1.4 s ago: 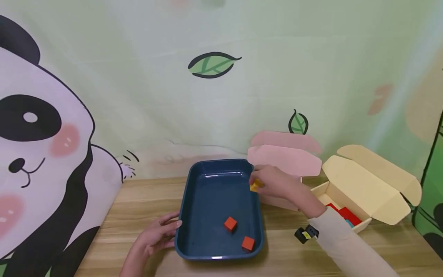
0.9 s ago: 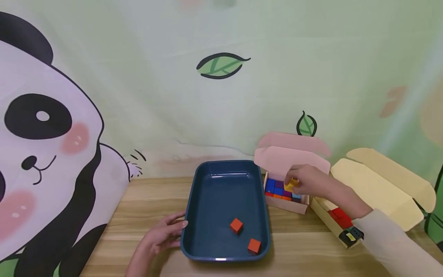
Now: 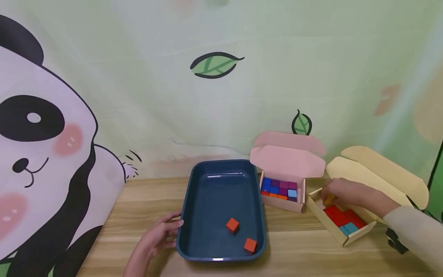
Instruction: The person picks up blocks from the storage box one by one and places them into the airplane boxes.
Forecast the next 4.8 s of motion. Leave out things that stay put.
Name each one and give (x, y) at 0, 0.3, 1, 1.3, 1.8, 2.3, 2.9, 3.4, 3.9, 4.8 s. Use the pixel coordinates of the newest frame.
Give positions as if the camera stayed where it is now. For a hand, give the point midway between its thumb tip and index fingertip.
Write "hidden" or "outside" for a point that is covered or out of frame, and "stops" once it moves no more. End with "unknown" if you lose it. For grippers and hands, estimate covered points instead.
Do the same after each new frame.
orange-red block: (233, 225) (233, 225) (233, 225) (233, 225) (233, 225) (231, 219) (230, 210) (253, 193) (293, 184) hidden
right hand: (316, 198) (313, 200) (308, 196) (283, 189) (225, 215) (224, 225) (226, 209) (245, 193) (283, 185) (323, 196)

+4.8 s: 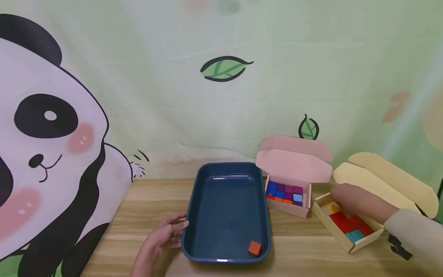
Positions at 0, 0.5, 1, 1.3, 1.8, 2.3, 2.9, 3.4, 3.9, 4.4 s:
orange-red block: (255, 248) (255, 248) (255, 248) (255, 248) (255, 248) (262, 232) (271, 213) (304, 201) (335, 193) hidden

